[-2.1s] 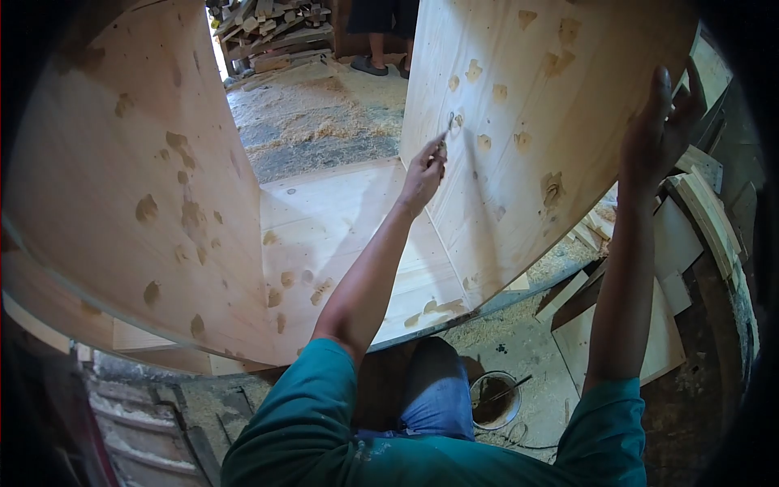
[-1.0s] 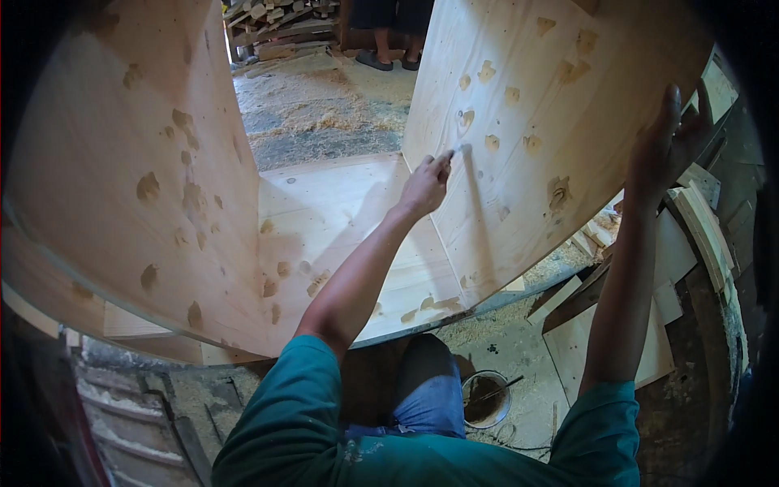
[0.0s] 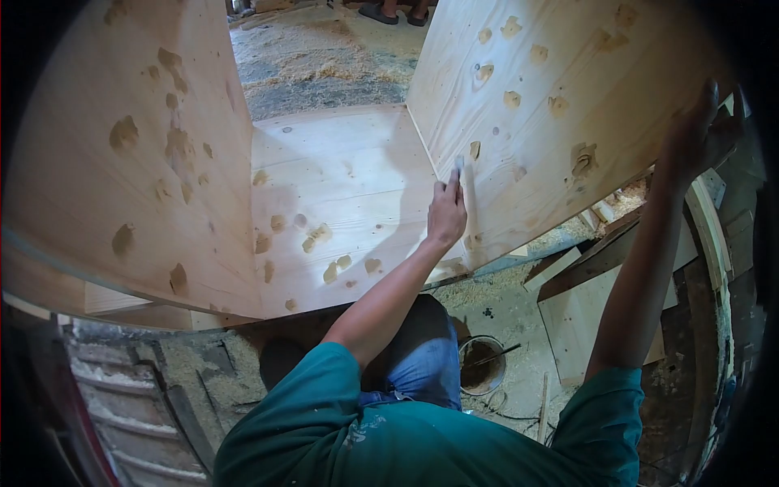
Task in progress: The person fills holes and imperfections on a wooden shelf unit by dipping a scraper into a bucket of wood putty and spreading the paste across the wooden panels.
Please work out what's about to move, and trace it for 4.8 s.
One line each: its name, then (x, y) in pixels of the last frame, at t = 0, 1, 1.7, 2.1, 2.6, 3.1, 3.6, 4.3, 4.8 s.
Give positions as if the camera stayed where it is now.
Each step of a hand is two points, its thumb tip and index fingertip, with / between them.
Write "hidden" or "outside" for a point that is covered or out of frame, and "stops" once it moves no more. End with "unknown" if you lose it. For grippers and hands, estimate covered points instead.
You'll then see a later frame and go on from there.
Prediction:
green-handled putty scraper: (456, 172) (462, 168) (456, 136) (458, 135) (453, 153) (449, 140) (494, 167) (477, 178) (495, 160)
left hand: (463, 188)/(459, 167) (460, 180)/(464, 160) (455, 152)/(452, 134) (457, 154)/(456, 136) (452, 165)/(454, 147) (452, 155)/(453, 137) (493, 197)/(490, 165) (474, 198)/(482, 172) (477, 183)/(489, 160)

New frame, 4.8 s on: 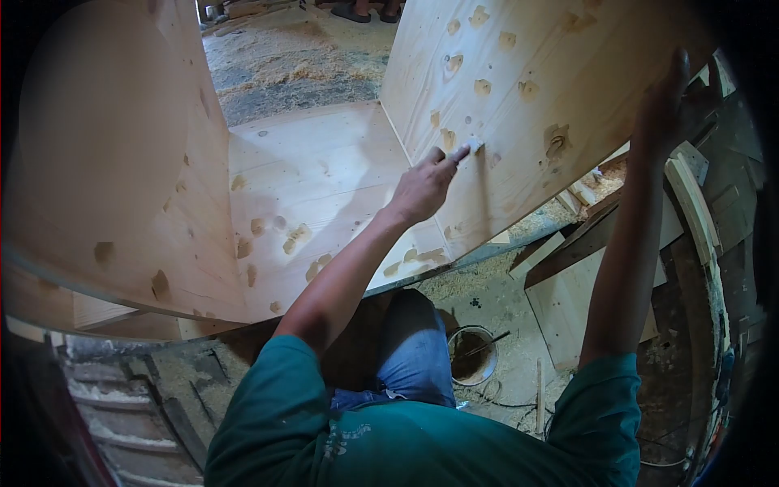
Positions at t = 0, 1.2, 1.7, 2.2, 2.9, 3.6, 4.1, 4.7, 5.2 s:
green-handled putty scraper: (469, 149) (463, 179) (465, 185) (469, 200) (465, 207) (466, 198) (465, 210) (521, 195) (534, 204)
left hand: (452, 172)/(462, 148) (460, 207)/(459, 180) (461, 211)/(462, 185) (464, 222)/(466, 195) (462, 229)/(463, 203) (462, 228)/(462, 200) (461, 233)/(462, 206) (505, 222)/(518, 189) (514, 225)/(532, 195)

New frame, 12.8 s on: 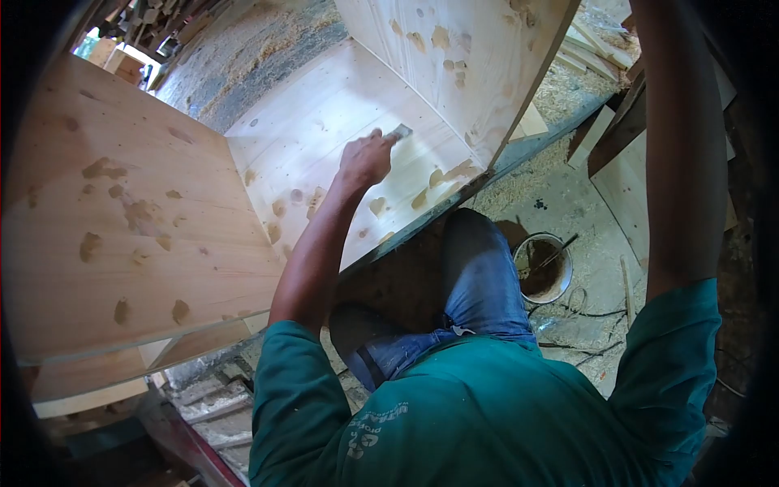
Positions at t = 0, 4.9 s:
green-handled putty scraper: (394, 136) (417, 127)
left hand: (379, 146)/(394, 134) (423, 132)/(418, 113)

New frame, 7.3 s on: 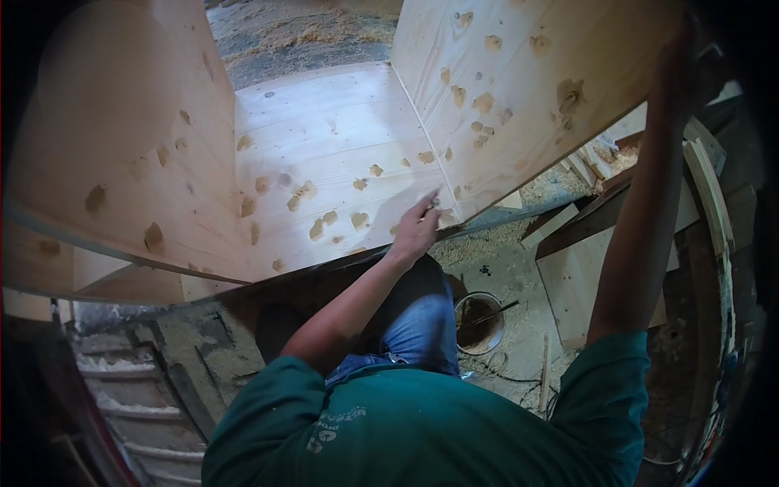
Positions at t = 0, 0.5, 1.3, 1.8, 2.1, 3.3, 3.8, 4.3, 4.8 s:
green-handled putty scraper: (431, 203) (405, 248) (385, 280) (376, 266) (381, 275) (440, 190) (448, 144) (445, 142) (451, 148)
left hand: (437, 209)/(434, 193) (410, 251)/(414, 248) (51, 236)/(57, 230) (96, 187)/(89, 166) (101, 187)/(94, 162) (100, 184)/(93, 162) (104, 180)/(96, 167) (104, 188)/(98, 172) (104, 191)/(97, 170)

